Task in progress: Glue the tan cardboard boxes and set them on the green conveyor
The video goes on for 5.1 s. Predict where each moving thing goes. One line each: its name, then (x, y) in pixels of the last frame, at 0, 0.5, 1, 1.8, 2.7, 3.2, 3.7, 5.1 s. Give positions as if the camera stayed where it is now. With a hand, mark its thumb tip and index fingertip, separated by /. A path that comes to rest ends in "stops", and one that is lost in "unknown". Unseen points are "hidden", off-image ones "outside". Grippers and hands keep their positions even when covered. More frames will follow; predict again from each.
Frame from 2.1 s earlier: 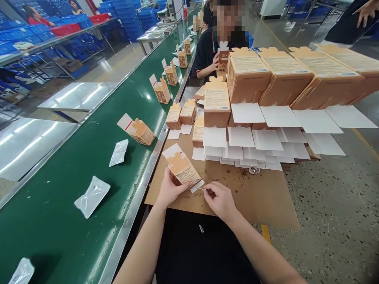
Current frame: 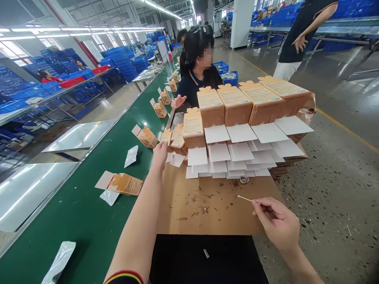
cotton glue swab: (245, 199) (250, 180) (227, 196) (212, 203) (215, 207) (236, 202) (249, 180) (222, 204)
tan cardboard box: (166, 145) (168, 147) (173, 187) (178, 198) (117, 196) (125, 177) stops
tan cardboard box: (186, 153) (186, 153) (186, 153) (186, 153) (186, 153) (186, 153) hidden (185, 192)
right hand: (252, 199)/(250, 206) (251, 178)/(249, 184) (233, 196)/(229, 199) (217, 203)/(214, 210) (220, 207)/(219, 213) (241, 201)/(240, 205) (248, 178)/(248, 183) (227, 205)/(224, 211)

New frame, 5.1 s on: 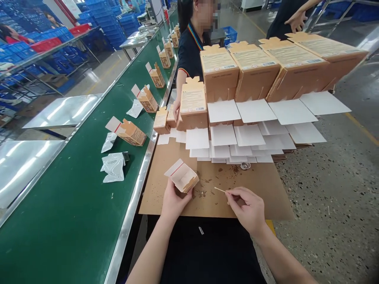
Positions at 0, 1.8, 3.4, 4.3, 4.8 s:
cotton glue swab: (221, 190) (253, 169) (220, 192) (243, 187) (252, 169)
tan cardboard box: (183, 177) (141, 114) stops
tan cardboard box: (193, 104) hidden (114, 190) (121, 151) (121, 151)
tan cardboard box: hidden (196, 119) (196, 119) (197, 120) (167, 156)
right hand: (226, 191)/(223, 197) (257, 169)/(252, 173) (226, 192)/(221, 199) (251, 190)/(246, 195) (256, 167)/(251, 172)

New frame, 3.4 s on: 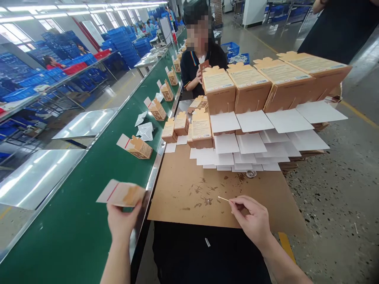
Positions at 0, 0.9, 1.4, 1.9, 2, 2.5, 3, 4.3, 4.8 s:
cotton glue swab: (225, 200) (247, 195) (258, 177) (203, 194) (200, 195) (220, 196) (228, 202) (251, 194) (257, 175)
tan cardboard box: (126, 195) (143, 126) stops
tan cardboard box: (201, 129) (202, 129) (175, 163) (180, 173) (180, 174) (185, 185) (145, 187) (131, 156) (131, 156)
tan cardboard box: hidden hidden hidden (180, 125) (180, 125) (180, 125) (180, 125) hidden (172, 177)
left hand: (143, 197)/(124, 199) (191, 133)/(189, 136) (178, 169)/(176, 160) (190, 184)/(181, 178) (189, 184)/(180, 178) (195, 194)/(181, 184) (165, 189)/(148, 185) unknown
right hand: (231, 200)/(227, 207) (256, 198)/(252, 203) (262, 175)/(257, 180) (208, 194)/(205, 200) (201, 195)/(199, 202) (224, 196)/(221, 202) (234, 203)/(231, 210) (261, 198)/(258, 204) (257, 173)/(256, 180)

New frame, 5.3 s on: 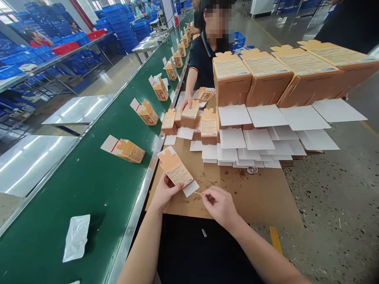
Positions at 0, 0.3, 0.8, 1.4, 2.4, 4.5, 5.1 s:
cotton glue swab: (200, 194) (200, 191) (224, 196) (229, 194) (264, 181) (229, 194) (222, 188)
tan cardboard box: (175, 169) (175, 173) (184, 182) (111, 188) (134, 103) stops
tan cardboard box: (169, 121) (169, 121) (169, 121) (169, 121) hidden (127, 187) (117, 183)
left hand: (186, 182)/(177, 173) (187, 186)/(178, 174) (191, 193)/(182, 183) (137, 190)/(114, 189) unknown
right hand: (203, 194)/(201, 201) (202, 190)/(199, 198) (231, 197)/(227, 203) (236, 195)/(235, 202) (271, 184)/(267, 189) (235, 195)/(233, 202) (228, 189)/(227, 195)

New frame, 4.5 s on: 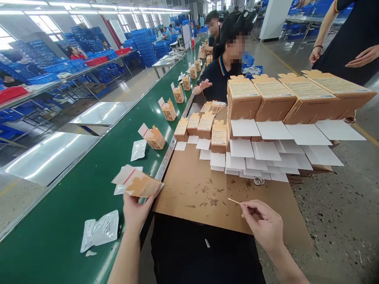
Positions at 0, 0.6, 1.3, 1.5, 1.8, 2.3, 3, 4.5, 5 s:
cotton glue swab: (235, 201) (229, 195) (262, 206) (265, 205) (270, 195) (265, 182) (202, 195) (226, 197) (245, 198)
tan cardboard box: (141, 185) (131, 181) (143, 160) stops
tan cardboard box: (205, 125) (205, 125) (206, 125) (202, 125) (183, 136) (187, 171) (184, 170) (134, 173) (140, 160)
left hand: (158, 192)/(139, 187) (147, 188)/(129, 181) (209, 125)/(204, 131) (207, 127)/(202, 131) (187, 146)/(186, 142) (191, 185)/(184, 174) (192, 184)/(185, 174) (149, 178)/(132, 176) (180, 136)/(176, 136)
right hand: (241, 203)/(239, 210) (234, 196)/(233, 202) (272, 211)/(267, 216) (275, 210)/(270, 216) (278, 199)/(275, 205) (264, 178)/(263, 185) (201, 195)/(199, 201) (231, 198)/(230, 205) (254, 200)/(248, 206)

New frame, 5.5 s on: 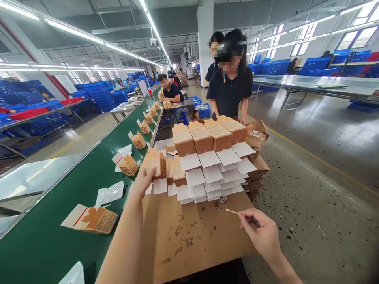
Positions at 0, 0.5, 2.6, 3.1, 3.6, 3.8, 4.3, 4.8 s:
cotton glue swab: (233, 211) (227, 199) (208, 224) (221, 222) (224, 218) (227, 210) (227, 200) (202, 224)
tan cardboard box: (153, 163) (150, 226) hidden (73, 238) stops
tan cardboard box: (169, 169) (169, 169) (169, 169) (169, 169) (159, 179) (145, 200) (161, 217) (158, 215)
left hand: (155, 170)/(151, 171) (159, 234)/(153, 228) unknown
right hand: (239, 212)/(238, 221) (227, 197)/(228, 204) (213, 224)/(214, 231) (226, 222)/(228, 228) (229, 220)/(230, 226) (230, 212)/(233, 217) (226, 198)/(227, 203) (207, 223)/(206, 229)

